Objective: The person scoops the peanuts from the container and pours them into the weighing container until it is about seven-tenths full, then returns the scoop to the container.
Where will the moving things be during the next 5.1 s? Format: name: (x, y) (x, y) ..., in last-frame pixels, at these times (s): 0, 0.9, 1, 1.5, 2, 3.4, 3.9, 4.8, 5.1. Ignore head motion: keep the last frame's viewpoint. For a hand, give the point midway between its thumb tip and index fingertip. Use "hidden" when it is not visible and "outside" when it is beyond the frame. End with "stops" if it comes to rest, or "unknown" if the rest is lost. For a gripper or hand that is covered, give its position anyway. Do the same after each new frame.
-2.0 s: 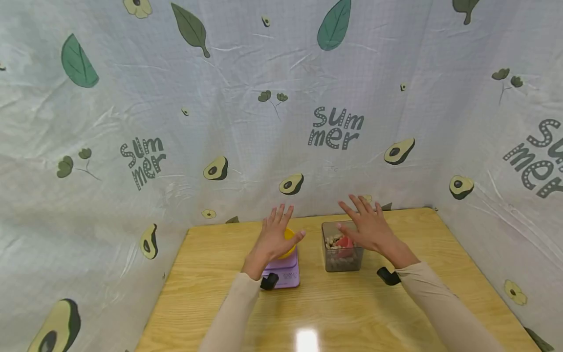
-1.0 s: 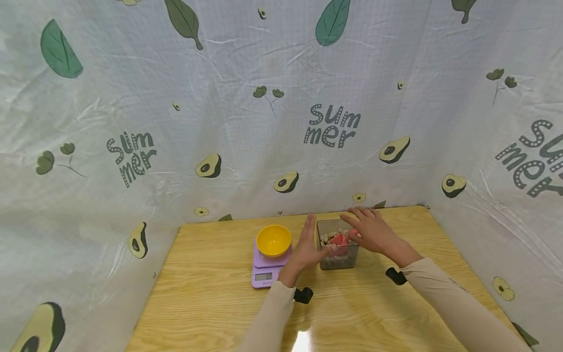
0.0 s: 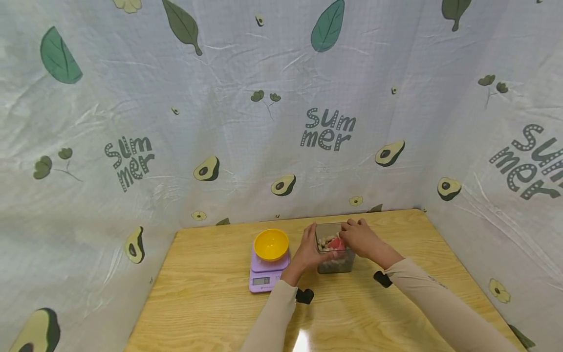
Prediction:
pink plastic scoop: (337, 243) (339, 235) (339, 234) (341, 233) (339, 238) (333, 240) (333, 239) (341, 233) (344, 227)
right hand: (340, 242) (341, 228) (341, 227) (341, 225) (341, 230) (339, 240) (337, 238) (351, 231) (353, 227)

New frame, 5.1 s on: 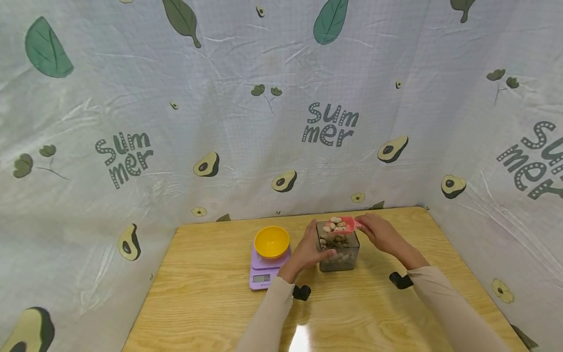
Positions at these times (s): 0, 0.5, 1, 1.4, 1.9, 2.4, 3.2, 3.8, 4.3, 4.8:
pink plastic scoop: (342, 225) (330, 216) (308, 218) (297, 220) (288, 223) (282, 229) (283, 225) (305, 221) (329, 215) (342, 220)
left hand: (321, 234) (300, 221) (270, 232) (264, 237) (264, 239) (264, 239) (264, 239) (264, 230) (292, 225) (314, 230)
right hand: (352, 225) (339, 217) (316, 218) (305, 219) (294, 221) (286, 225) (289, 219) (314, 219) (338, 216) (353, 219)

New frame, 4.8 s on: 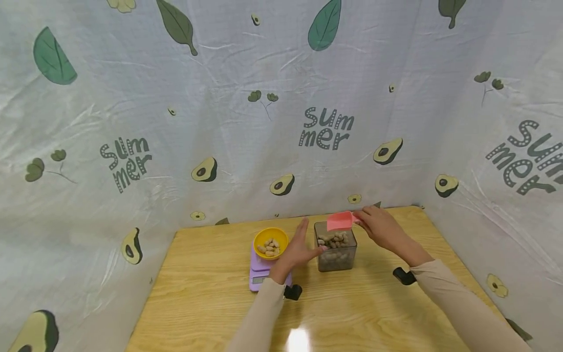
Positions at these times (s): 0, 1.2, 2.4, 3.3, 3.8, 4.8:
pink plastic scoop: (340, 221) (339, 236) (331, 242) (332, 241) (333, 238) (338, 220)
right hand: (351, 220) (340, 229) (334, 238) (336, 238) (340, 236) (347, 219)

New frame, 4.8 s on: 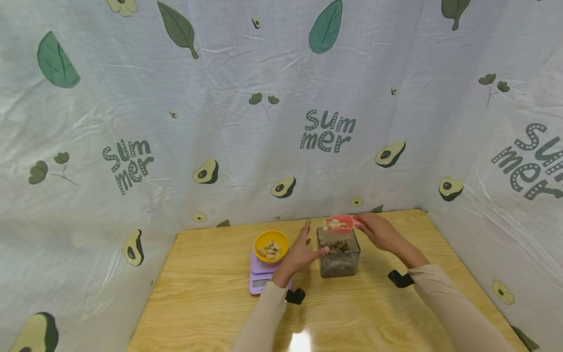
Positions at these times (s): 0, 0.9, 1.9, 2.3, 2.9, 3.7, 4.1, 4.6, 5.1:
pink plastic scoop: (340, 224) (315, 216) (292, 230) (285, 232) (282, 230) (296, 234) (319, 227) (336, 231) (341, 238)
left hand: (315, 232) (274, 224) (265, 246) (263, 246) (264, 247) (261, 244) (261, 231) (306, 234) (323, 239)
right hand: (349, 223) (324, 216) (298, 226) (288, 228) (284, 224) (306, 233) (329, 229) (348, 230) (350, 233)

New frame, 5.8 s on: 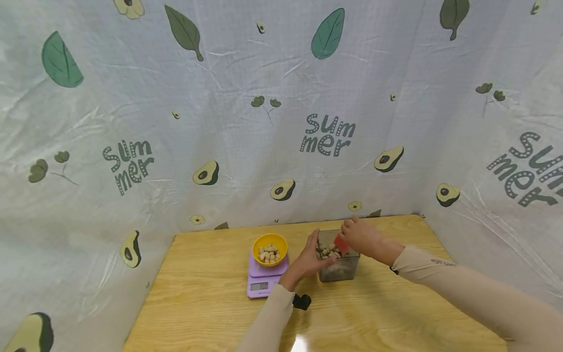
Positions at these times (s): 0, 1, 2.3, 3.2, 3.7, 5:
pink plastic scoop: (342, 242) (336, 247) (332, 245) (337, 238) (342, 228) (295, 226)
left hand: (323, 242) (325, 242) (325, 242) (324, 243) (320, 239) (263, 240)
right hand: (344, 237) (340, 244) (335, 242) (346, 238) (352, 229) (301, 224)

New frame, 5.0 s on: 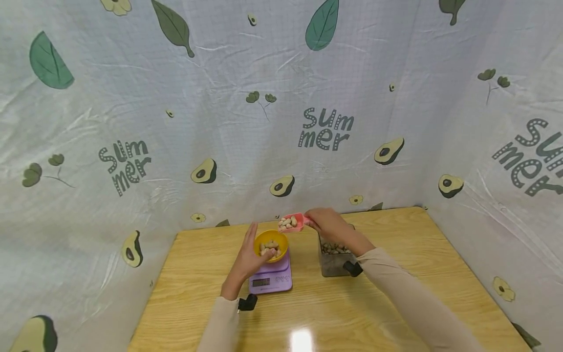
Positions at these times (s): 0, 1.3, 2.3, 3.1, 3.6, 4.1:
pink plastic scoop: (294, 223) (279, 234) (298, 220) (340, 218) (348, 227) (347, 236)
left hand: (262, 237) (261, 246) (260, 238) (300, 226) (320, 233) (326, 238)
right hand: (301, 221) (282, 228) (306, 219) (351, 220) (358, 226) (354, 232)

